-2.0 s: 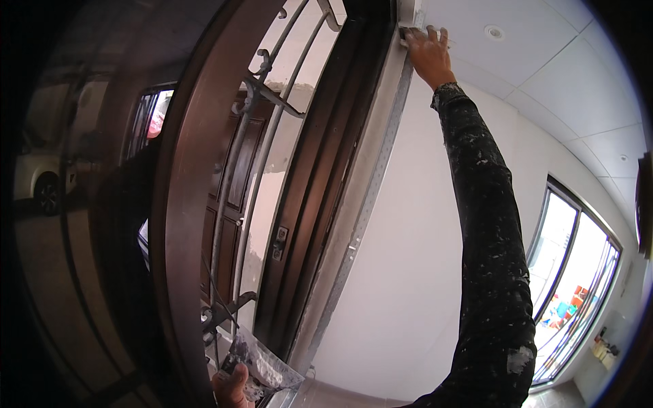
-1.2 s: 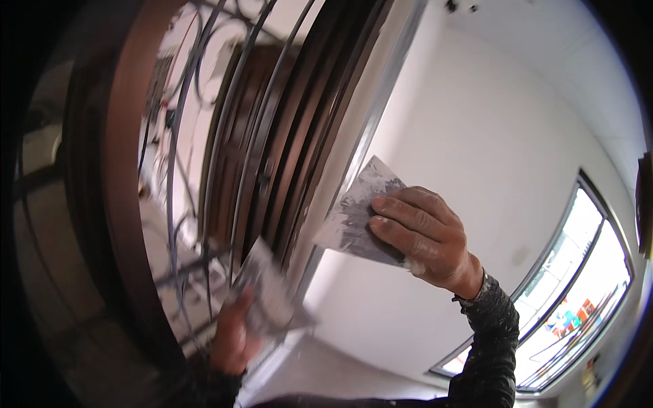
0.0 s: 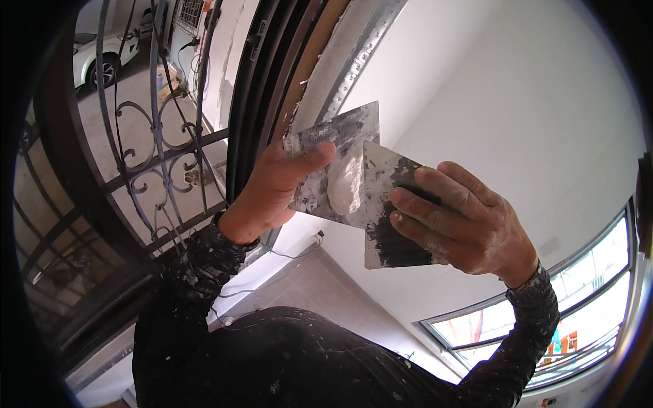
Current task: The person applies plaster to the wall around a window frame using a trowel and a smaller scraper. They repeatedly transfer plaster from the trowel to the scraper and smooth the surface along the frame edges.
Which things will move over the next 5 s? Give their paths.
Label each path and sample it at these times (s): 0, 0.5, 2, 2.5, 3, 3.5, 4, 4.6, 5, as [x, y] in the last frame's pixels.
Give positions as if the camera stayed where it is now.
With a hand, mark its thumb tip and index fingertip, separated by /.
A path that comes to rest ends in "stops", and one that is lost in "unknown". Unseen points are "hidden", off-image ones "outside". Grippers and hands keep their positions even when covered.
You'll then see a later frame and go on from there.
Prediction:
wide metal scraper with plaster lump: [335, 166] [281, 132] [225, 140] [224, 141] [222, 142] [224, 142] [221, 143] stops
metal scraper with dark smudged blade: [402, 212] [458, 108] hidden hidden hidden hidden hidden hidden hidden
left hand: [331, 144]/[342, 133] [263, 128]/[287, 112] [201, 128]/[221, 108] [201, 129]/[223, 111] [199, 129]/[223, 111] stops
right hand: [420, 231]/[404, 220] [481, 133]/[466, 100] unknown

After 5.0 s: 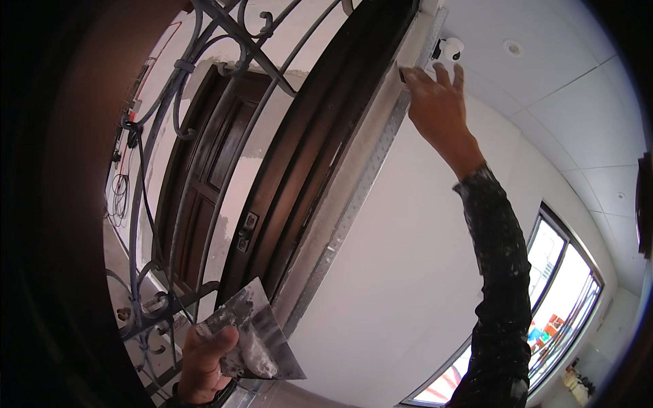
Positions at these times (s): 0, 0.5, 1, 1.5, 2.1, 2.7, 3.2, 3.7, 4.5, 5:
wide metal scraper with plaster lump: [250, 336] [249, 334] [248, 334] [248, 334] [248, 333] [246, 331] [248, 331] [247, 331] [306, 323] [343, 307]
metal scraper with dark smudged blade: [405, 73] [424, 28] [435, 29] [414, 56] [431, 26] [423, 28] [438, 35] [419, 42] [358, 297] [483, 291]
left hand: [232, 331]/[234, 303] [230, 330]/[237, 306] [231, 330]/[234, 304] [230, 331]/[233, 305] [226, 327]/[228, 302] [228, 326]/[231, 302] [230, 324]/[234, 302] [229, 325]/[233, 303] [281, 313]/[301, 297] [331, 309]/[329, 280]
right hand: [427, 88]/[412, 68] [437, 43]/[426, 24] [448, 41]/[439, 26] [431, 70]/[418, 52] [443, 38]/[437, 24] [434, 39]/[428, 29] [456, 51]/[441, 29] [433, 57]/[422, 40] [372, 331]/[359, 312] [482, 319]/[473, 278]

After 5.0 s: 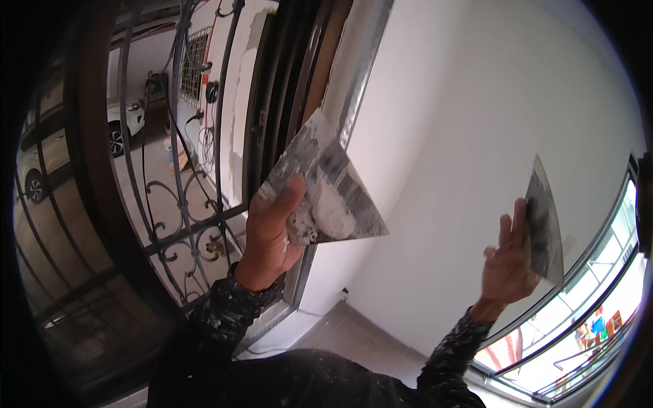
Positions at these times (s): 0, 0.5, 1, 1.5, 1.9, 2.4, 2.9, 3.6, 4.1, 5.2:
wide metal scraper with plaster lump: [320, 189] [324, 203] [321, 212] [277, 224] [248, 211] [233, 210] stops
metal scraper with dark smudged blade: [543, 222] [435, 255] [365, 257] [372, 194] outside outside outside outside outside outside
left hand: [294, 184]/[312, 160] [309, 208]/[313, 189] [306, 234]/[301, 216] [267, 239]/[279, 214] [226, 223]/[241, 215] [208, 223]/[225, 214] [206, 221]/[219, 209] [202, 220]/[217, 207] [201, 218]/[214, 208] [200, 215]/[214, 212]
right hand: [535, 266]/[533, 201] [427, 275]/[427, 262] [377, 274]/[384, 263] [388, 212]/[398, 202] outside outside outside outside outside outside

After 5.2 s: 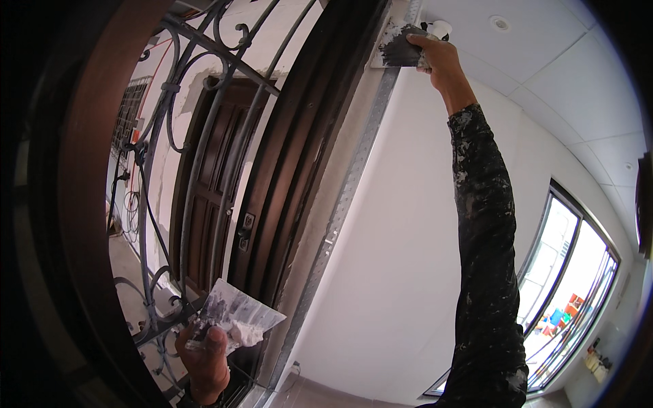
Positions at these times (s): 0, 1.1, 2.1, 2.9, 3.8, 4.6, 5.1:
wide metal scraper with plaster lump: [236, 316] [234, 319] [231, 312] [233, 314] [232, 313] [267, 320] [344, 322]
metal scraper with dark smudged blade: [398, 46] [396, 53] [414, 45] [417, 64] [430, 30] [422, 183] [405, 295]
left hand: [209, 329]/[212, 320] [211, 336]/[207, 312] [211, 330]/[210, 310] [210, 327]/[213, 316] [204, 323]/[206, 315] [244, 319]/[252, 294] [337, 318]/[333, 299]
right hand: [408, 34]/[411, 40] [407, 42]/[411, 46] [426, 35]/[429, 41] [412, 53]/[412, 39] [422, 20]/[434, 15] [429, 147]/[412, 143] [403, 278]/[396, 273]

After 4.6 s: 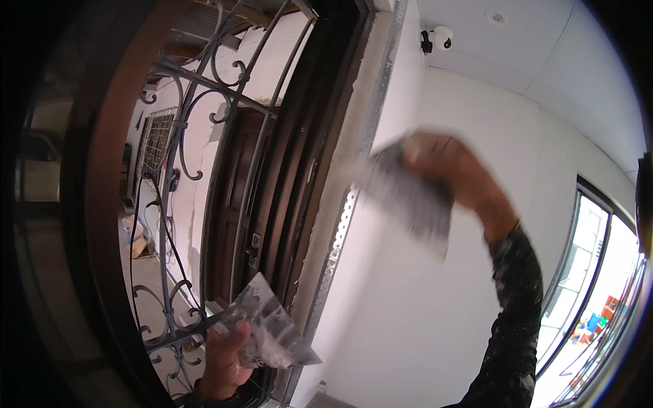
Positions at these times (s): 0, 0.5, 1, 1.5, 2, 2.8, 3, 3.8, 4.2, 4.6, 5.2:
wide metal scraper with plaster lump: [265, 328] [344, 337] [346, 339] [275, 346] [261, 348] [255, 347] [251, 346] [245, 347] [244, 346] [246, 345] [240, 343]
metal scraper with dark smudged blade: [410, 194] [417, 311] [515, 207] [428, 35] [393, 14] [389, 26] [387, 32] [388, 57] [395, 20] [392, 18] [391, 30]
left hand: [242, 325]/[254, 304] [334, 332]/[336, 314] [331, 331]/[335, 316] [250, 339]/[259, 335] [237, 340]/[243, 336] [231, 337]/[237, 323] [229, 338]/[235, 315] [220, 337]/[231, 317] stops
right hand: [411, 156]/[399, 154] [414, 294]/[409, 290] [515, 223]/[502, 216] [449, 49]/[438, 37] [414, 26]/[398, 13] [410, 36]/[391, 23] [407, 45]/[391, 30] [412, 70]/[394, 59] [413, 30]/[397, 18] [409, 27]/[393, 17] [409, 41]/[391, 28]

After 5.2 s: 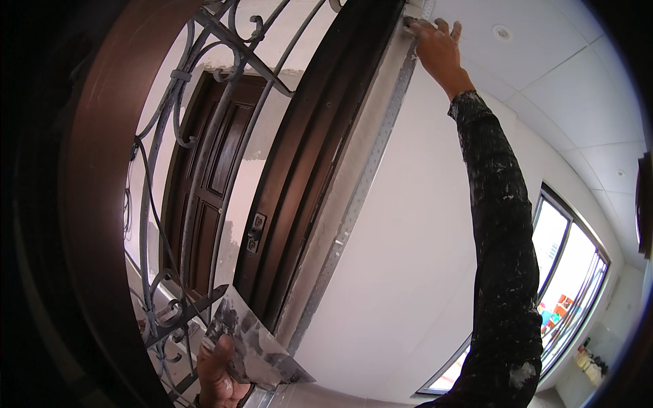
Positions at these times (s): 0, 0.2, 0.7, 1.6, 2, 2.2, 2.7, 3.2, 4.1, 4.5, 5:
metal scraper with dark smudged blade: [412, 23] [411, 30] [408, 53] [416, 19] [413, 47] [404, 77] [423, 20] [419, 16] [417, 19] [413, 36] [398, 89]
left hand: [223, 337]/[228, 313] [222, 337]/[227, 313] [221, 339]/[226, 314] [212, 342]/[223, 323] [214, 339]/[219, 317] [216, 339]/[221, 317] [208, 341]/[224, 326] [208, 343]/[222, 327] [206, 343]/[225, 328] [208, 344]/[225, 332] [216, 335]/[223, 314]
right hand: [427, 38]/[412, 22] [426, 45]/[410, 28] [419, 70]/[404, 51] [432, 30]/[417, 16] [426, 63]/[407, 47] [421, 94]/[403, 78] [438, 35]/[423, 19] [435, 32]/[419, 13] [431, 33]/[418, 16] [426, 51]/[413, 32] [424, 111]/[405, 87]

